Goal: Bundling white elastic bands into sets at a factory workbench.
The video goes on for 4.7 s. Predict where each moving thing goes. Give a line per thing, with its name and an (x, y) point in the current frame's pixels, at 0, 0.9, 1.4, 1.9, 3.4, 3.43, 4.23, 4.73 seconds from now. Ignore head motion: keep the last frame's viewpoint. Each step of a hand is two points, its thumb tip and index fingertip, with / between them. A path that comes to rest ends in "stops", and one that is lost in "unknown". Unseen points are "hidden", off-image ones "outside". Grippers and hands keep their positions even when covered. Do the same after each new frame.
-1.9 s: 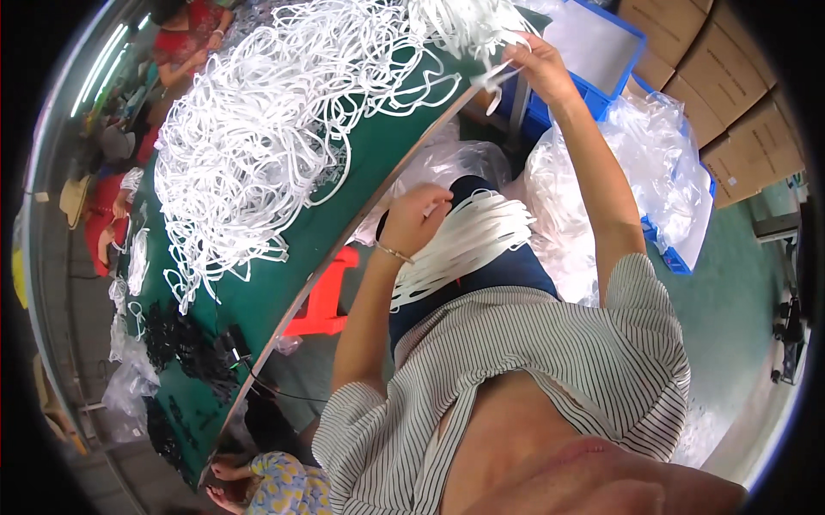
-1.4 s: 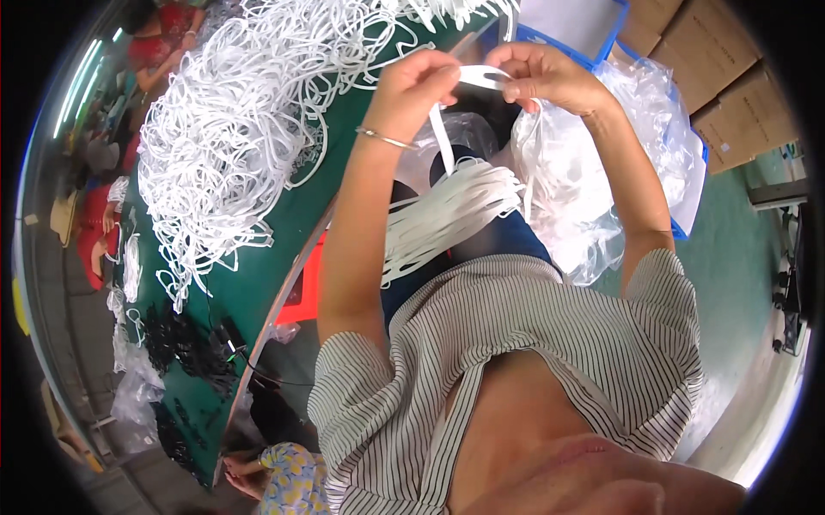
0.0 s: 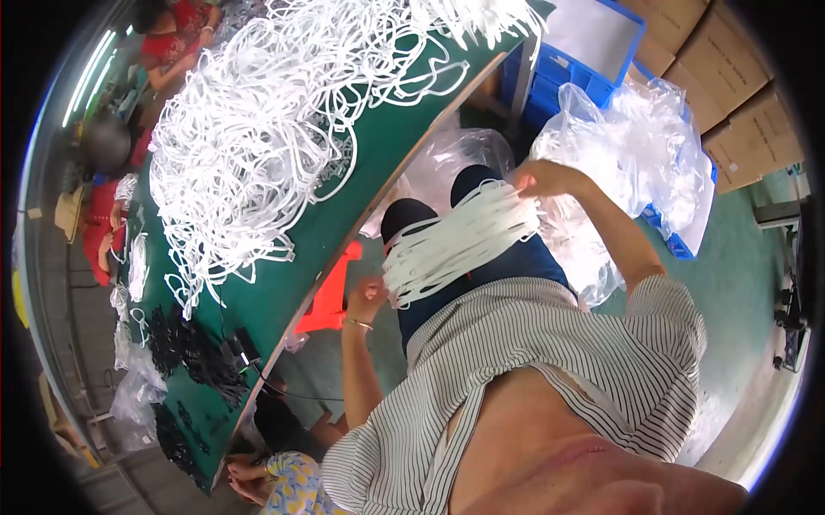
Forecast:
small bunch of white elastic bands: hidden (493, 36) (510, 65) (505, 90) (492, 146) (488, 148) (461, 212) (465, 253)
left hand: (385, 292)/(382, 284) (473, 149)/(477, 138) (514, 68)/(518, 62) (514, 108)/(522, 105) (368, 222)/(367, 217) (366, 227)/(365, 222) (367, 267)/(366, 267) (382, 302)/(381, 303)
right hand: (523, 193)/(523, 189) (494, 51)/(499, 39) (527, 112)/(528, 100) (525, 80)/(501, 92) (586, 80)/(566, 62) (584, 84)/(565, 67) (550, 149)/(539, 138) (553, 191)/(548, 184)

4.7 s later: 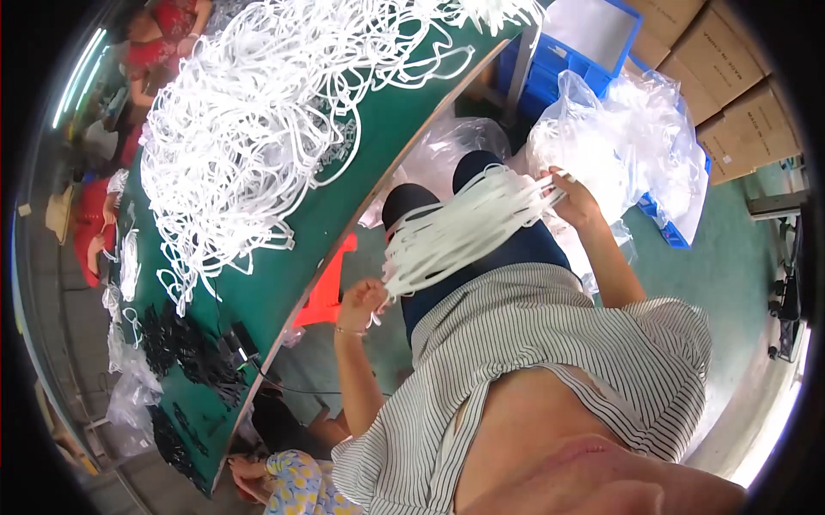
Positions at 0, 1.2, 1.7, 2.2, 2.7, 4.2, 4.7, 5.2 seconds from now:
white elastic band: hidden (477, 2) (496, 24) (517, 47) (468, 230) hidden hidden hidden
white elastic band: hidden hidden hidden hidden hidden (514, 64) (488, 135) (459, 234)
left hand: (385, 290)/(384, 291) (471, 128)/(474, 120) (487, 4)/(491, 7) (510, 105)/(511, 103) (391, 284)/(390, 276) (514, 47)/(521, 49) (430, 226)/(437, 227) (389, 285)/(385, 276)
right hand: (555, 177)/(549, 170) (474, 2)/(479, 3) (502, 27)/(492, 35) outside (539, 186)/(531, 188) (534, 108)/(526, 110) (537, 70)/(522, 69) (542, 150)/(549, 133)

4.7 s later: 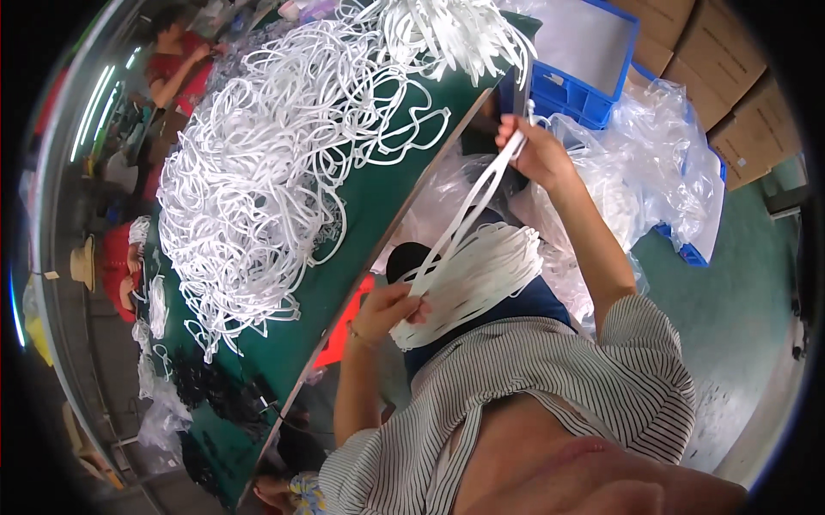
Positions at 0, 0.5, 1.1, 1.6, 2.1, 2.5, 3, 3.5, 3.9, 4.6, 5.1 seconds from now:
white elastic band: (473, 205) (462, 287) hidden hidden hidden hidden hidden hidden hidden hidden hidden
white elastic band: hidden hidden (483, 73) (500, 145) (491, 148) (497, 160) (516, 251) (463, 297) hidden hidden hidden
left hand: (420, 299)/(427, 298) (396, 337)/(393, 328) (436, 258)/(438, 251) (492, 133)/(501, 126) (497, 184)/(497, 177) (491, 157)/(483, 124) (434, 285)/(440, 275) (388, 334)/(389, 333) (381, 336)/(381, 337) (423, 272)/(424, 264) (514, 190)/(517, 186)
right hand: (524, 122)/(508, 122) (537, 204)/(545, 183) (496, 93)/(494, 94) (510, 200)/(507, 198) (499, 123)/(490, 111) (501, 197)/(495, 158) (596, 237)/(587, 229) (522, 244)/(524, 248) (525, 141)/(523, 137) (524, 30)/(520, 30) (519, 29)/(515, 24)

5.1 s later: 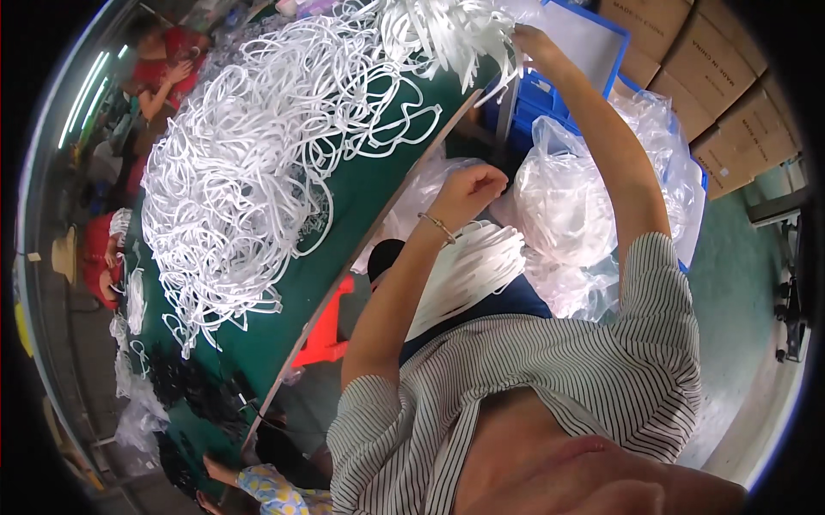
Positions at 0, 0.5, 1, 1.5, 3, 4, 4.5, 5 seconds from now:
white elastic band: hidden hidden (462, 69) (376, 26) (456, 150) (502, 124) (509, 177) (481, 253)
left hand: (500, 187)/(503, 183) (493, 119)/(486, 104) (458, 53)/(460, 51) outside (420, 72)/(439, 47) (406, 175)/(415, 132) (506, 225)/(507, 199) (419, 247)/(436, 219)
right hand: (511, 34)/(507, 30) outside (494, 42)/(499, 27) (480, 47)/(491, 23) (504, 44)/(511, 22) (592, 122)/(588, 111) (513, 171)/(500, 158) (511, 277)/(499, 282)

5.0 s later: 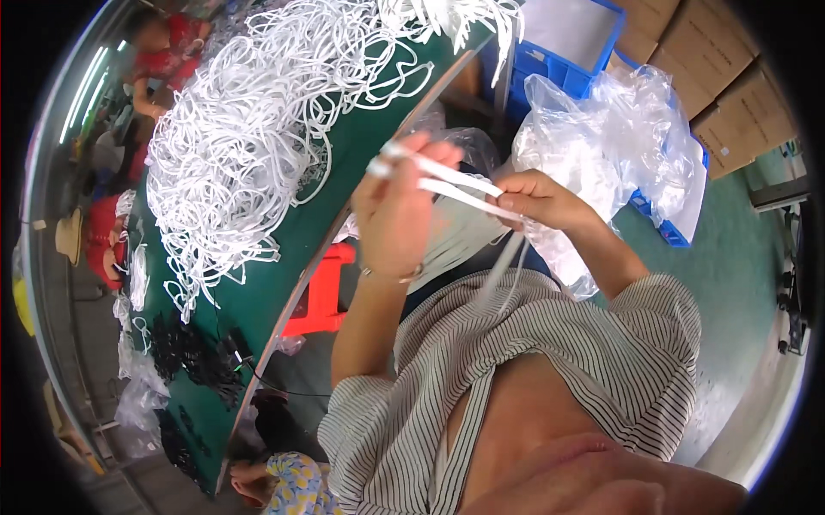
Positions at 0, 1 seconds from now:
white elastic band: (474, 196) (434, 251)
left hand: (406, 161)/(423, 138) (353, 302)/(358, 304)
right hand: (501, 205)/(491, 213) (511, 106)/(506, 102)

